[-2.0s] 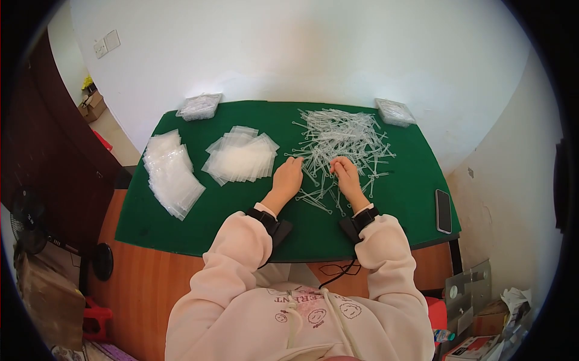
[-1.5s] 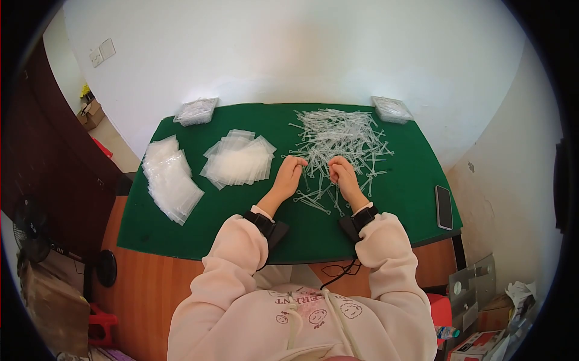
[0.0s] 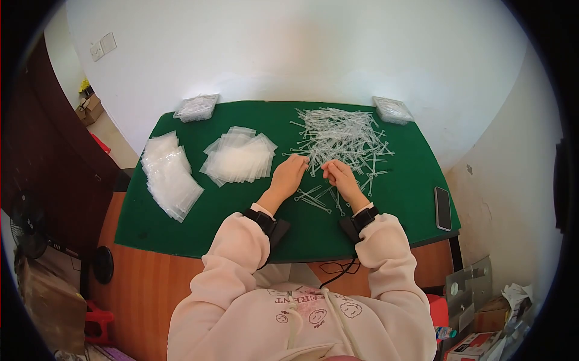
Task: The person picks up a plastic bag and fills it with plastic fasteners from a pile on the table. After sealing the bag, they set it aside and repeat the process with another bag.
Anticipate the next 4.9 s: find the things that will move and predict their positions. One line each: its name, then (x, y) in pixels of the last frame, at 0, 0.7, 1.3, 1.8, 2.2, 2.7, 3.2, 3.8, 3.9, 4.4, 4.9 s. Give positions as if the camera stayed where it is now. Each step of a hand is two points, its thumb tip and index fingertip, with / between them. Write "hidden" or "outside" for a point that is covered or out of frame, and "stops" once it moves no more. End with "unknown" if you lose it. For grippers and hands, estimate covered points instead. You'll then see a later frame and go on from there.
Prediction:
bunch of clear plastic fasteners: (329, 173) (328, 173) (315, 189) (327, 172) (319, 173) (319, 173) (313, 174) (332, 183) (335, 183) (347, 172) (305, 169)
left hand: (306, 165)/(306, 164) (307, 164)/(310, 167) (303, 196)/(303, 190) (291, 172)/(290, 171) (312, 186)/(310, 183) (303, 164)/(303, 171) (309, 169)/(310, 175) (323, 200)/(322, 196) (324, 205)/(325, 201) (326, 197)/(321, 195) (272, 156)/(277, 163)
right hand: (329, 165)/(323, 168) (327, 167)/(320, 168) (315, 190)/(315, 187) (326, 171)/(325, 166) (323, 159)/(318, 166) (322, 165)/(317, 163) (314, 169)/(312, 169) (330, 182)/(329, 180) (333, 185)/(331, 182) (346, 172)/(345, 171) (300, 169)/(297, 165)

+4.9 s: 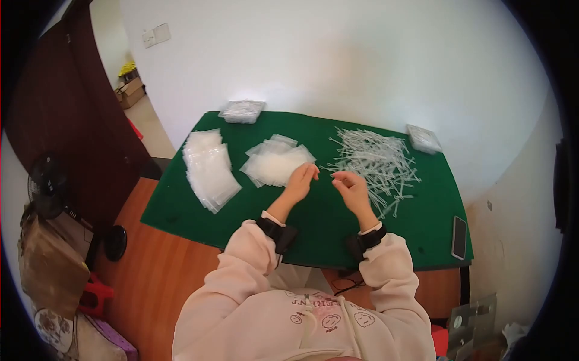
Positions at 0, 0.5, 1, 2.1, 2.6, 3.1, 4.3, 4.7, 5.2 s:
clear zip bag: hidden hidden hidden (275, 168) (279, 168) (279, 166) (309, 159) (308, 163) (308, 168)
bunch of clear plastic fasteners: (341, 182) (325, 181) (325, 182) (324, 190) (322, 191) (325, 190) (332, 186) stops
left hand: (313, 166)/(317, 173) (319, 172)/(320, 171) (324, 177)/(313, 164) (279, 182)/(273, 171) (282, 183)/(279, 176) (282, 177)/(280, 176) (311, 176)/(306, 176) (317, 181)/(317, 176) (320, 185)/(327, 181)
right hand: (337, 182)/(335, 178) (330, 175)/(325, 183) (322, 178)/(318, 179) (315, 186)/(315, 188) (313, 190)/(315, 194) (314, 188)/(317, 191) (317, 184)/(322, 184) (321, 181)/(325, 183) (321, 181)/(323, 182)

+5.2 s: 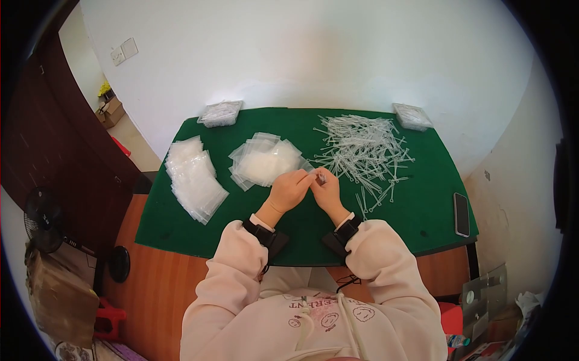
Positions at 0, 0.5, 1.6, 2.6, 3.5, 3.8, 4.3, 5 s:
clear zip bag: (292, 164) (295, 166) (304, 183) (309, 198) (299, 188) (295, 188) (305, 170) (308, 177)
bunch of clear plastic fasteners: (320, 180) (321, 177) (321, 178) (320, 187) (300, 185) (295, 192) (305, 178) (308, 182)
left hand: (307, 181)/(313, 176) (310, 184)/(316, 180) (311, 187)/(309, 167) (326, 206)/(320, 185) (314, 193)/(312, 169) (296, 171)/(301, 161) (304, 178)/(306, 179) (306, 182)/(305, 178)
right hand: (308, 176)/(310, 177) (312, 175)/(314, 174) (313, 173)/(314, 174) (330, 167)/(326, 178) (316, 172)/(308, 175) (301, 194)/(298, 192) (307, 184)/(308, 183) (305, 188)/(306, 186)

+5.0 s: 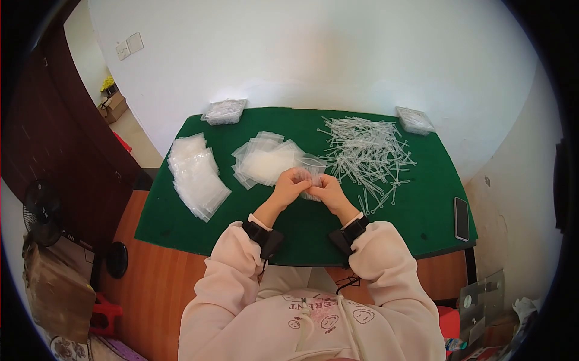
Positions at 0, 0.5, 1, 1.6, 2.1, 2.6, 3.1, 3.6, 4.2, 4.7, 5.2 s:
clear zip bag: (311, 177) (311, 171) (308, 188) (300, 199) (301, 204) (295, 193) (295, 191) (316, 204) (313, 207) (301, 201) (309, 202)
bunch of clear plastic fasteners: (311, 182) (311, 177) (308, 192) (297, 203) (300, 206) (294, 196) (294, 194) (316, 205) (314, 208) (302, 204) (308, 207)
left hand: (310, 182)/(309, 178) (308, 178)/(306, 177) (310, 179)/(310, 184) (302, 173)/(304, 181) (310, 181)/(307, 186) (297, 170)/(295, 175) (289, 165)/(290, 171) (305, 183)/(305, 188) (308, 186)/(305, 189) (301, 181)/(299, 181) (305, 182)/(303, 188)
right hand: (308, 188)/(310, 186) (313, 178)/(313, 179) (322, 171)/(321, 175) (321, 173)/(319, 181) (309, 187)/(311, 191) (309, 186)/(311, 191) (316, 176)/(317, 181) (316, 180)/(316, 182) (313, 183)/(314, 184) (314, 185)/(314, 188) (318, 185)/(320, 186)

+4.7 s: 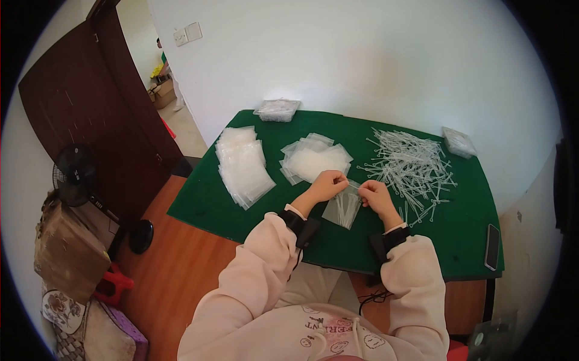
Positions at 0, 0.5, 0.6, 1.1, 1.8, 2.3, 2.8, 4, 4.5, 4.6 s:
clear zip bag: (344, 204) (352, 206) (353, 205) (366, 201) (347, 216) (351, 206) (354, 211) (357, 212) (365, 199) (364, 200)
bunch of clear plastic fasteners: (344, 207) (351, 211) (352, 209) (366, 203) (348, 218) (349, 211) (351, 214) (357, 214) (364, 205) (363, 204)
left hand: (347, 183)/(344, 184) (350, 185)/(348, 191) (350, 184)/(347, 190) (349, 182)/(351, 184) (352, 195)/(349, 198) (344, 187)/(342, 193) (349, 191)/(347, 194) (350, 194)/(348, 195) (348, 186)/(346, 188) (347, 186)/(346, 188)
right hand: (358, 190)/(358, 193) (363, 190)/(364, 192) (365, 188)/(366, 191) (370, 180)/(366, 185) (354, 188)/(355, 194) (363, 187)/(365, 191) (357, 195)/(359, 195) (360, 187)/(361, 188) (372, 179)/(370, 183) (374, 178)/(371, 183)

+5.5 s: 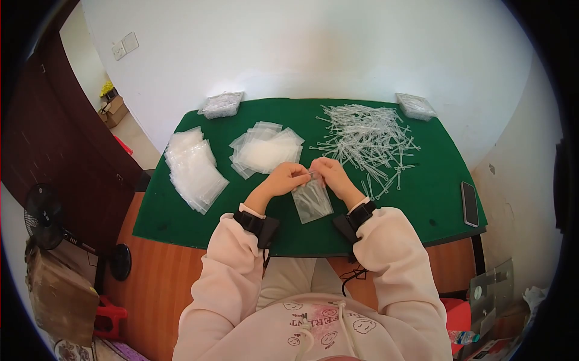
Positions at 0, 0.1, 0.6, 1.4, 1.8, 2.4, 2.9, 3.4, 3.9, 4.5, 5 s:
clear zip bag: (311, 199) (311, 200) (325, 172) (305, 177) (267, 193) (210, 193) stops
bunch of clear plastic fasteners: (311, 200) (311, 201) (327, 177) (306, 178) (269, 195) (210, 194) stops
left hand: (309, 178)/(308, 182) (309, 176)/(306, 182) (294, 167)/(291, 173) (295, 163)/(293, 168) (255, 192)/(249, 195) (211, 192)/(197, 178) (313, 167)/(313, 164) (308, 170)/(308, 168) (310, 175)/(310, 173) (311, 177)/(310, 175) (312, 180)/(310, 178)
right hand: (313, 166)/(312, 171) (310, 169)/(311, 174) (333, 153)/(335, 156) (316, 168)/(318, 174) (313, 174)/(314, 176) (308, 185)/(309, 181) (328, 169)/(331, 160) unknown

